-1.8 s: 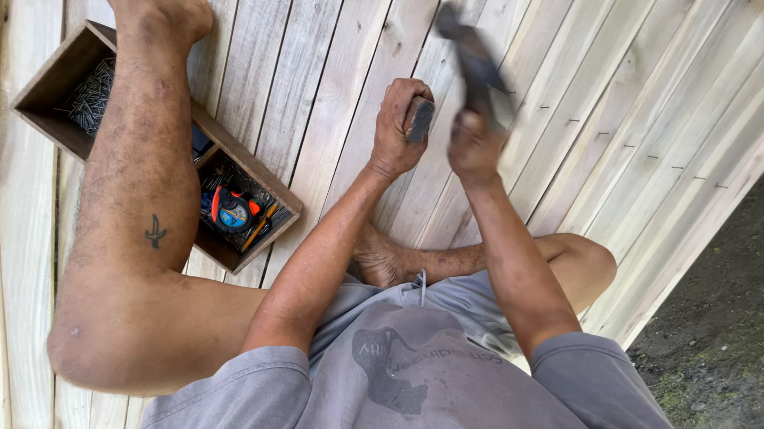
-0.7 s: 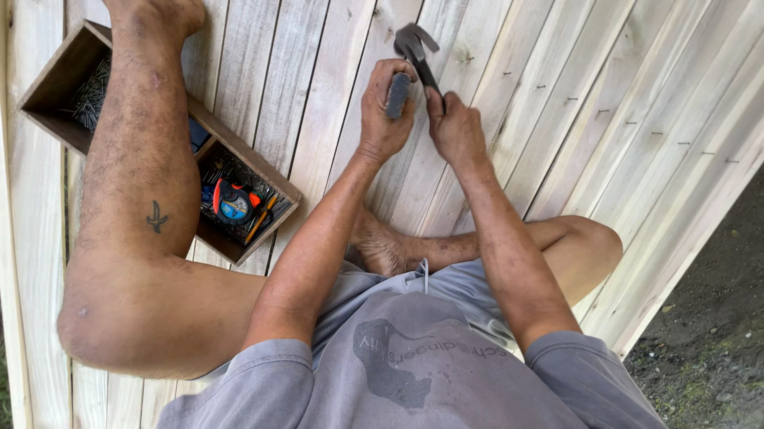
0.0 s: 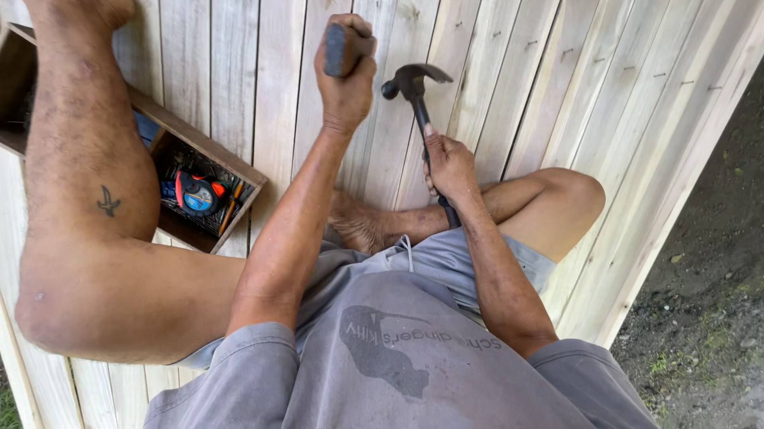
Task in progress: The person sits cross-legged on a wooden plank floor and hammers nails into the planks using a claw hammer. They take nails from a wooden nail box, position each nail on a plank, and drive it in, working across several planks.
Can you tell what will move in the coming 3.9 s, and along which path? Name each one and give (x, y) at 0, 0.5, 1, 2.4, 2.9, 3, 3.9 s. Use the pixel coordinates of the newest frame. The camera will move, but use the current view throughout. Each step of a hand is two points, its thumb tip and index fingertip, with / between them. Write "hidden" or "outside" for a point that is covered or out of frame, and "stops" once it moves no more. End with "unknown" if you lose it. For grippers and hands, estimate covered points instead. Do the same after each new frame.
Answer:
claw hammer: (423, 120) (491, 104) (491, 97) (451, 134) (528, 51) (479, 51) (453, 25)
rusty metal punch: (343, 50) (351, 65) (373, 74) (400, 73) (401, 91) stops
left hand: (373, 55)/(370, 34) (372, 79)/(365, 54) (388, 82)/(390, 58) (417, 81)/(405, 63) (404, 89)/(406, 67) stops
right hand: (430, 128)/(426, 162) (495, 116)/(480, 151) (492, 138)/(486, 149) (466, 167)/(479, 169) (523, 108)/(510, 106) (468, 84)/(463, 92) (449, 60)/(448, 55)

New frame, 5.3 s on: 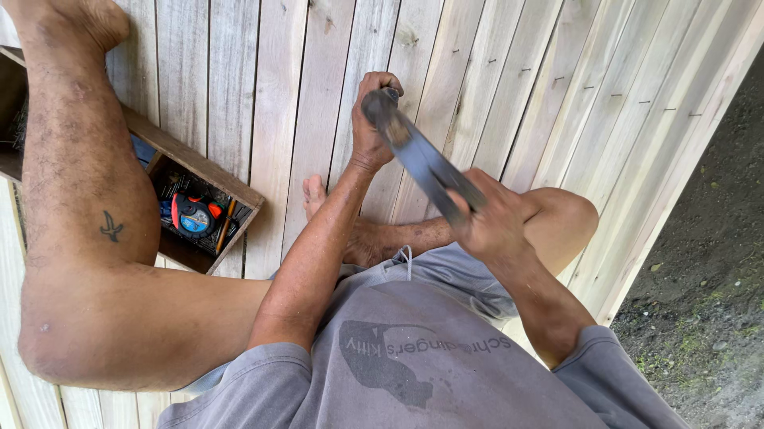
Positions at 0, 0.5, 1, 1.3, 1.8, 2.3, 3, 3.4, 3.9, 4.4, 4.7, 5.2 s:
claw hammer: (430, 173) (567, 96) (517, 83) (456, 64) (468, 66) (429, 107) (481, 169) (489, 154) (516, 140) (463, 157) (563, 123) (471, 87)
rusty metal punch: (388, 98) (384, 109) (384, 112) (386, 110) (384, 107) (381, 48) (386, 54) (388, 65) (401, 87) (414, 93) (409, 96) (406, 97)
left hand: (401, 112)/(396, 94) (390, 115)/(394, 93) (390, 116)/(395, 93) (388, 118)/(393, 96) (388, 114)/(393, 92) (389, 76)/(390, 57) (410, 69)/(410, 55) (411, 75)/(410, 62) (416, 91)/(424, 75) (431, 93)/(428, 82) (417, 101)/(426, 82) (416, 102)/(424, 82)
right hand: (439, 184)/(449, 181) (540, 143)/(513, 137) (499, 119)/(485, 119) (458, 89)/(459, 106) (467, 92)/(462, 118) (429, 121)/(437, 147) (479, 177)/(477, 205) (488, 165)/(480, 192) (519, 159)/(502, 185) (467, 184)/(473, 182) (558, 164)/(526, 175) (475, 123)/(465, 136)

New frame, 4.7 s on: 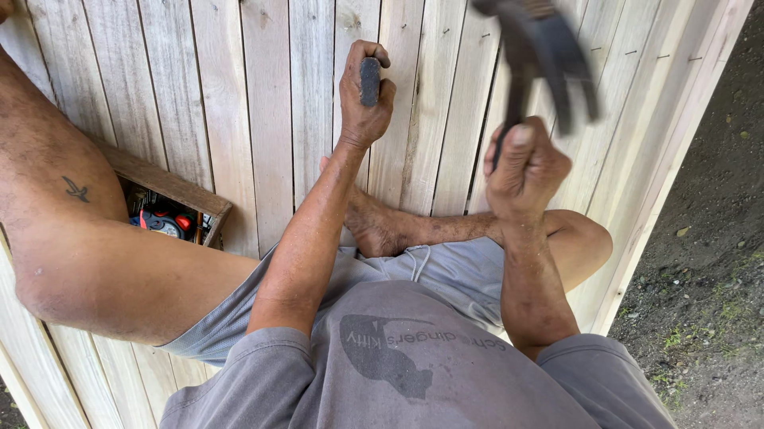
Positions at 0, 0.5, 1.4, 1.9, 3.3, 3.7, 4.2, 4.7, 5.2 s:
claw hammer: (522, 89) (436, 63) (453, 50) (434, 101) (682, 241) (680, 206) (656, 161) (731, 120) outside
rusty metal punch: (370, 81) (367, 83) (375, 79) (402, 84) (641, 116) (644, 63) (697, 12) (688, 25) (687, 40)
left hand: (381, 86)/(384, 64) (381, 87)/(382, 65) (384, 85)/(384, 64) (414, 98)/(412, 76) (674, 116)/(661, 104) (665, 75)/(651, 57) (689, 46)/(694, 23) (681, 48)/(677, 32) (674, 58)/(678, 47)
right hand: (518, 136)/(494, 151) (443, 101)/(438, 116) (452, 79)/(456, 103) (433, 113)/(441, 140) (700, 234)/(630, 244) (679, 210)/(627, 226) (657, 169)/(611, 185) (740, 139)/(678, 147) outside/(719, 142)

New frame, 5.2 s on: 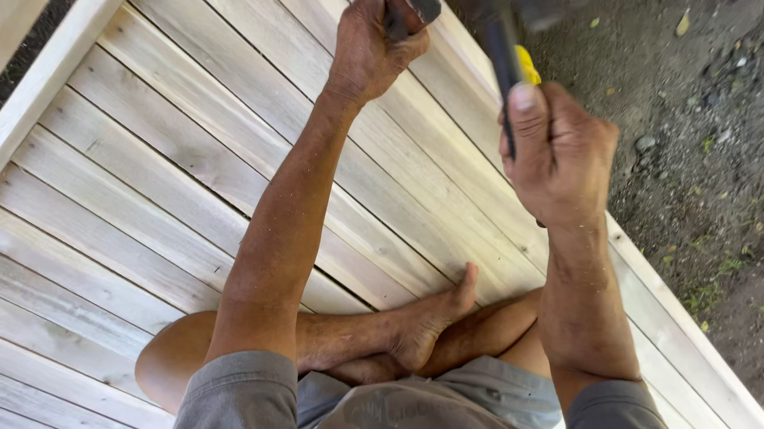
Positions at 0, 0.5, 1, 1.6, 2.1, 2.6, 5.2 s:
claw hammer: (505, 66) (550, 67) (523, 63) (453, 70) (452, 91) (447, 107) (427, 108)
rusty metal punch: (407, 15) (404, 22) (399, 23) (404, 12) (406, 10) (339, 24) hidden
left hand: (420, 33)/(406, 33) (422, 38)/(403, 40) (419, 39)/(400, 36) (423, 34)/(403, 25) (420, 24)/(402, 19) (356, 21)/(338, 41) unknown
right hand: (524, 95)/(507, 134) (539, 113)/(512, 126) (501, 100)/(485, 111) (460, 86)/(469, 111) (453, 114)/(461, 139) (445, 126)/(449, 151) (437, 129)/(451, 151)

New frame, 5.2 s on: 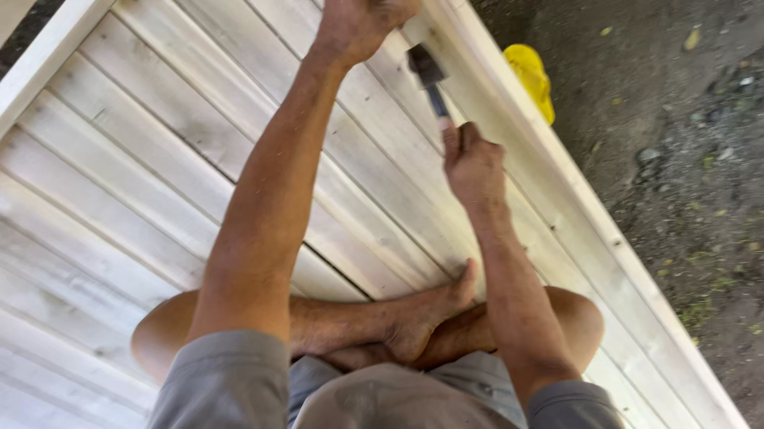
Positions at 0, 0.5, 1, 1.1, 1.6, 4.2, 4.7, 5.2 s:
claw hammer: (437, 101) (431, 105) (430, 106) (430, 105) (433, 102) (436, 127) (425, 143) (424, 139)
rusty metal punch: hidden hidden hidden hidden (361, 31) hidden hidden (334, 55)
right hand: (445, 123)/(457, 147) (431, 123)/(441, 145) (429, 124)/(439, 150) (430, 122)/(440, 148) (432, 119)/(442, 147) (421, 155)/(433, 170) (421, 160)/(437, 180) (422, 157)/(436, 178)

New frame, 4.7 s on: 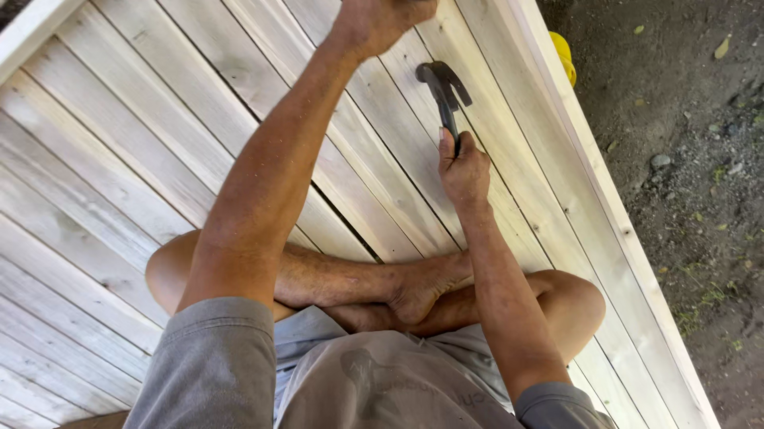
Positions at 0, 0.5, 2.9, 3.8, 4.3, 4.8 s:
claw hammer: (448, 117) (447, 113) (405, 121) (412, 114) (415, 111) (407, 65)
rusty metal punch: hidden (374, 9) hidden (332, 32) (352, 33) (349, 36)
right hand: (442, 133)/(455, 156) (443, 130)/(454, 155) (409, 141)/(424, 161) (414, 132)/(428, 155) (416, 125)/(429, 153) (415, 90)/(438, 127)

